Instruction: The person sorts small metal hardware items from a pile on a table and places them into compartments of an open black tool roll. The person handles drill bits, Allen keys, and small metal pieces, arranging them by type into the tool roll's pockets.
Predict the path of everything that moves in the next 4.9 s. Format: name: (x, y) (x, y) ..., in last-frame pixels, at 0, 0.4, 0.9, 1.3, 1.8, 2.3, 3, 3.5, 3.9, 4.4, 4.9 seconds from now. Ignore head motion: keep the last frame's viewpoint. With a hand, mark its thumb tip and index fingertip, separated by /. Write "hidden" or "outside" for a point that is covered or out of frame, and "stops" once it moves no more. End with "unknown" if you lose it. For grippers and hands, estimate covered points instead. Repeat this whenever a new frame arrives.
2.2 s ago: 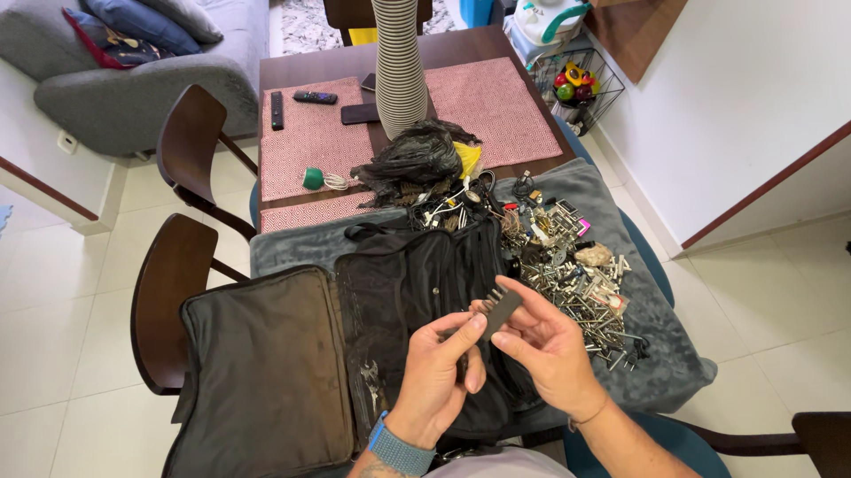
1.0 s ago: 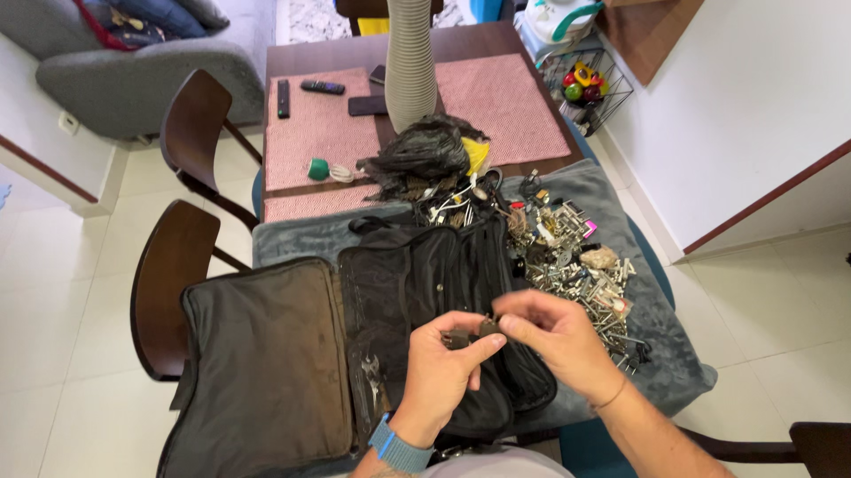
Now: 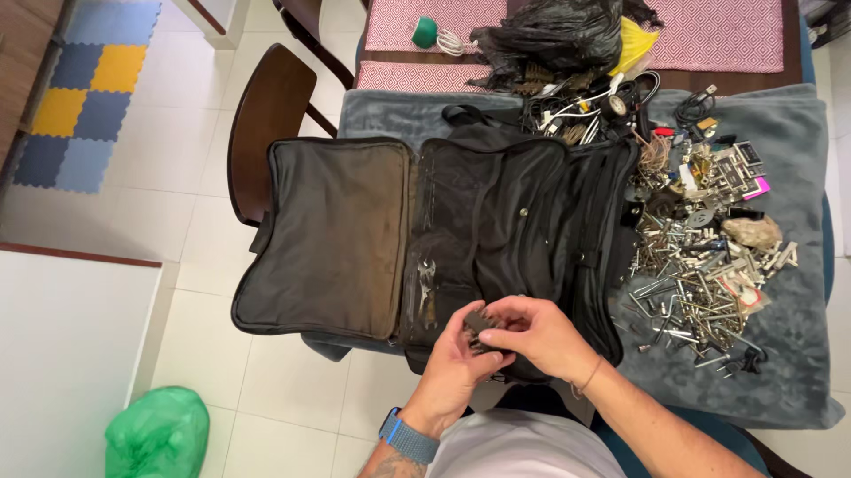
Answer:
black screwdriver bit holders: (480, 331) (472, 304) (465, 283) (470, 280) (496, 279) (496, 291) (497, 292) (493, 297) (486, 301) (492, 301) (528, 259)
left hand: (497, 357)/(485, 303) (466, 323)/(474, 297) (445, 291)/(451, 277) (451, 279)/(464, 267) (487, 279)/(504, 276) (498, 282)/(512, 283) (495, 292)/(518, 281) (486, 292)/(514, 287) (474, 288)/(503, 286) (479, 298)/(491, 292) (474, 253)/(458, 244)
right hand: (487, 337)/(483, 321) (482, 313)/(480, 293) (488, 301)/(491, 284) (484, 288)/(487, 267) (497, 293)/(515, 261) (476, 316)/(507, 263) (478, 329)/(498, 260) (472, 329)/(486, 267) (463, 340)/(484, 263) (487, 313)/(493, 297) (525, 261)/(528, 256)

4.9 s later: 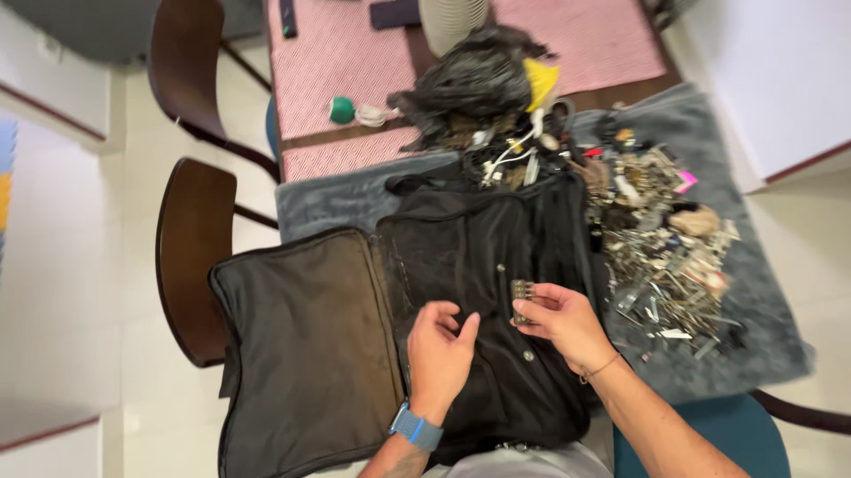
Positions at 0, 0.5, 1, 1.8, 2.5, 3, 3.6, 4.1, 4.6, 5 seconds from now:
black fabric tool bag: (402, 335) (409, 320) (398, 317) (412, 325) (376, 299) (376, 299) (380, 306) (371, 321) stops
silver L-shaped Allen key: hidden hidden hidden hidden hidden hidden (639, 311) (635, 313) (653, 303) (687, 333)
left hand: (476, 318)/(455, 312) (443, 292)/(430, 296) (415, 317)/(405, 321) (408, 346)/(400, 350) (531, 375)/(524, 371) (616, 369)/(604, 334) (641, 359)/(621, 360) (602, 355)/(587, 361) (597, 339)/(598, 329) (623, 319)/(604, 311)
right hand: (522, 305)/(520, 297) (432, 285)/(429, 276) (401, 278)/(406, 264) (427, 296)/(414, 290) (582, 392)/(589, 375) (681, 368)/(680, 353) (684, 347)/(671, 326) (654, 323)/(647, 312) (661, 320)/(654, 308) (688, 351)/(680, 341)

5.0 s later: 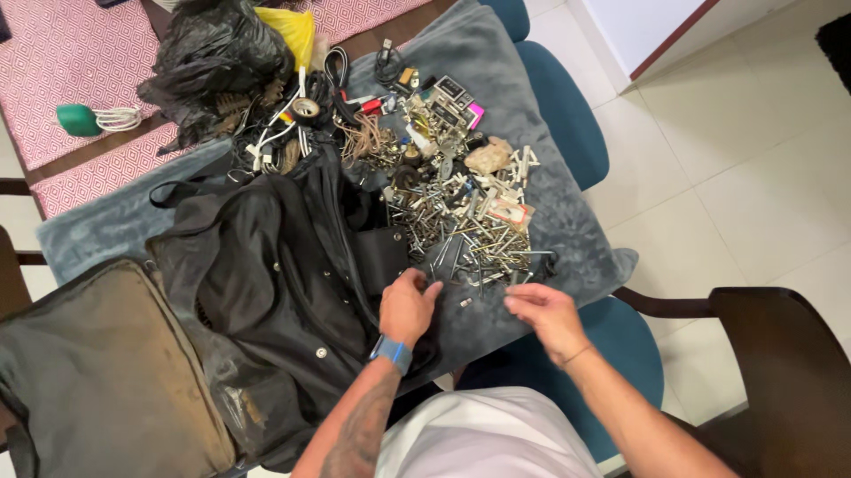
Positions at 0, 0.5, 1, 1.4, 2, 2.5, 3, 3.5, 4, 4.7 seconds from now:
bunch of silver Allen keys: (432, 310) (434, 318) (428, 315) (442, 302) (456, 295) (458, 302) (451, 295) (449, 300) (442, 307) (356, 365)
silver L-shaped Allen key: hidden hidden hidden hidden hidden hidden (488, 282) (498, 284) (459, 303) hidden
left hand: (439, 286)/(424, 280) (427, 305)/(432, 300) (432, 310)/(438, 312) (443, 299)/(454, 291) (459, 301)/(470, 290) (459, 301)/(456, 286) (453, 303)/(453, 293) (451, 302)/(449, 292) (436, 307)/(437, 291) (355, 376)/(365, 352)
right hand: (509, 302)/(508, 292) (480, 297)/(479, 283) (477, 293)/(481, 291) (480, 295)/(478, 287) (465, 307)/(462, 300) (460, 292)/(456, 287) (487, 287)/(497, 285) (495, 292)/(495, 291) (462, 316)/(463, 294) (356, 413)/(370, 402)

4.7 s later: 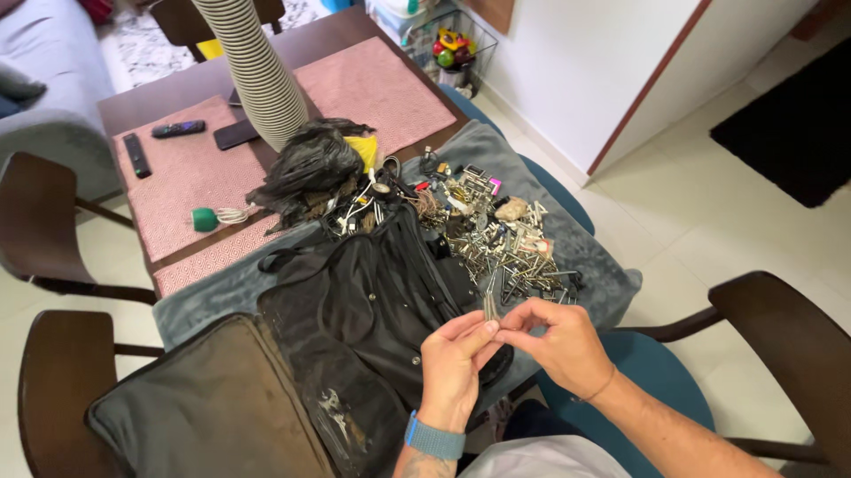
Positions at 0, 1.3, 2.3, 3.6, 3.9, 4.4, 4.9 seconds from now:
bunch of silver Allen keys: (491, 309) (499, 322) (503, 312) (518, 314) (514, 310) (526, 284) (537, 277)
silver L-shaped Allen key: hidden hidden hidden (543, 302) (560, 292) (564, 277) (545, 268)
left hand: (488, 324)/(487, 314) (498, 328)/(496, 314) (504, 324)/(490, 307) (525, 320)/(517, 316) (522, 316)/(515, 315) (532, 287)/(524, 282) (543, 284)/(532, 278)
right hand: (503, 335)/(510, 328) (508, 308)/(500, 296) (510, 295)/(504, 295) (539, 307)/(548, 310) (556, 288)/(561, 293) (571, 271)/(567, 270) (550, 262)/(547, 266)

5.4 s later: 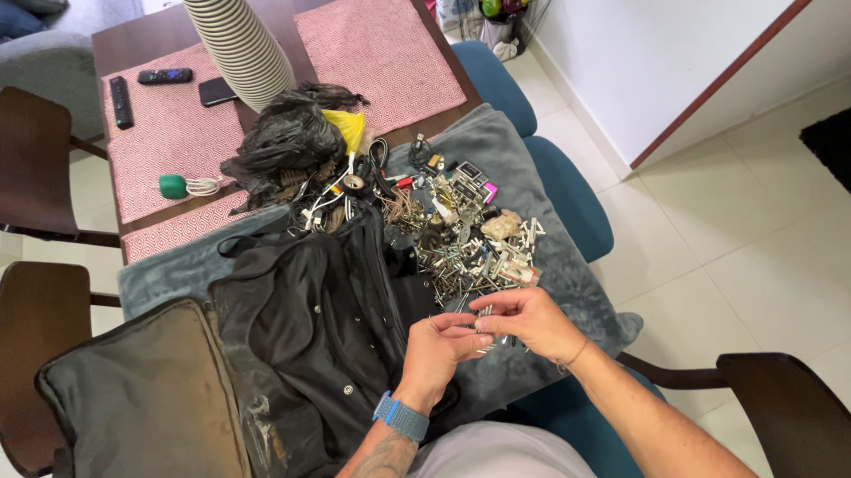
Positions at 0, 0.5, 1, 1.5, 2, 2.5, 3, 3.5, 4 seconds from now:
bunch of silver Allen keys: (483, 327) (480, 334) (482, 320) (482, 320) (472, 311) (465, 321) (452, 350) (455, 336) (460, 339)
left hand: (484, 337)/(481, 322) (482, 337)/(477, 323) (476, 331)/(470, 321) (477, 328)/(474, 320) (464, 322)/(464, 315) (477, 333)/(468, 311) (455, 358)/(450, 346) (460, 339)/(456, 332) (465, 341)/(460, 334)
right hand: (484, 322)/(475, 309) (479, 318)/(476, 315) (487, 302)/(481, 299) (486, 306)/(480, 300) (495, 308)/(486, 304) (476, 327)/(475, 324) (495, 335)/(501, 328) (511, 334)/(509, 333) (502, 343)/(507, 333)

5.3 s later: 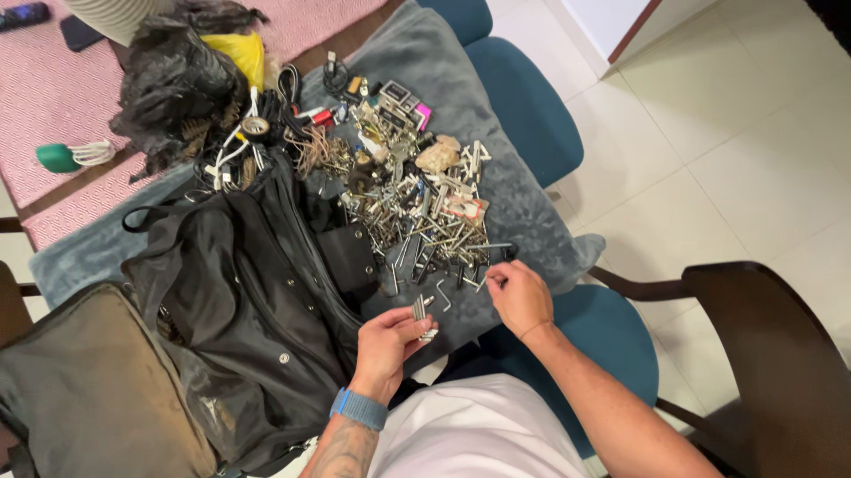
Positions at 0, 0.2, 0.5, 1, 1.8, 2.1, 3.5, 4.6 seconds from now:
bunch of silver Allen keys: (422, 316) (420, 315) (423, 314) (409, 312) (451, 339) (426, 343) (345, 475) (370, 428)
small silver Allen key: (473, 283) (474, 288) (483, 285) (492, 281) (457, 322) hidden hidden hidden
left hand: (426, 321)/(424, 310) (424, 321)/(421, 310) (428, 320)/(427, 306) (414, 319)/(411, 306) (452, 344)/(457, 331) (427, 353)/(429, 337) outside/(344, 449) (365, 450)/(372, 428)
right hand: (485, 282)/(487, 277) (475, 295)/(481, 290) (487, 289)/(492, 286) (497, 286)/(498, 284) (461, 309)/(455, 303) (442, 317)/(433, 303) (342, 464)/(346, 454) (372, 426)/(372, 417)

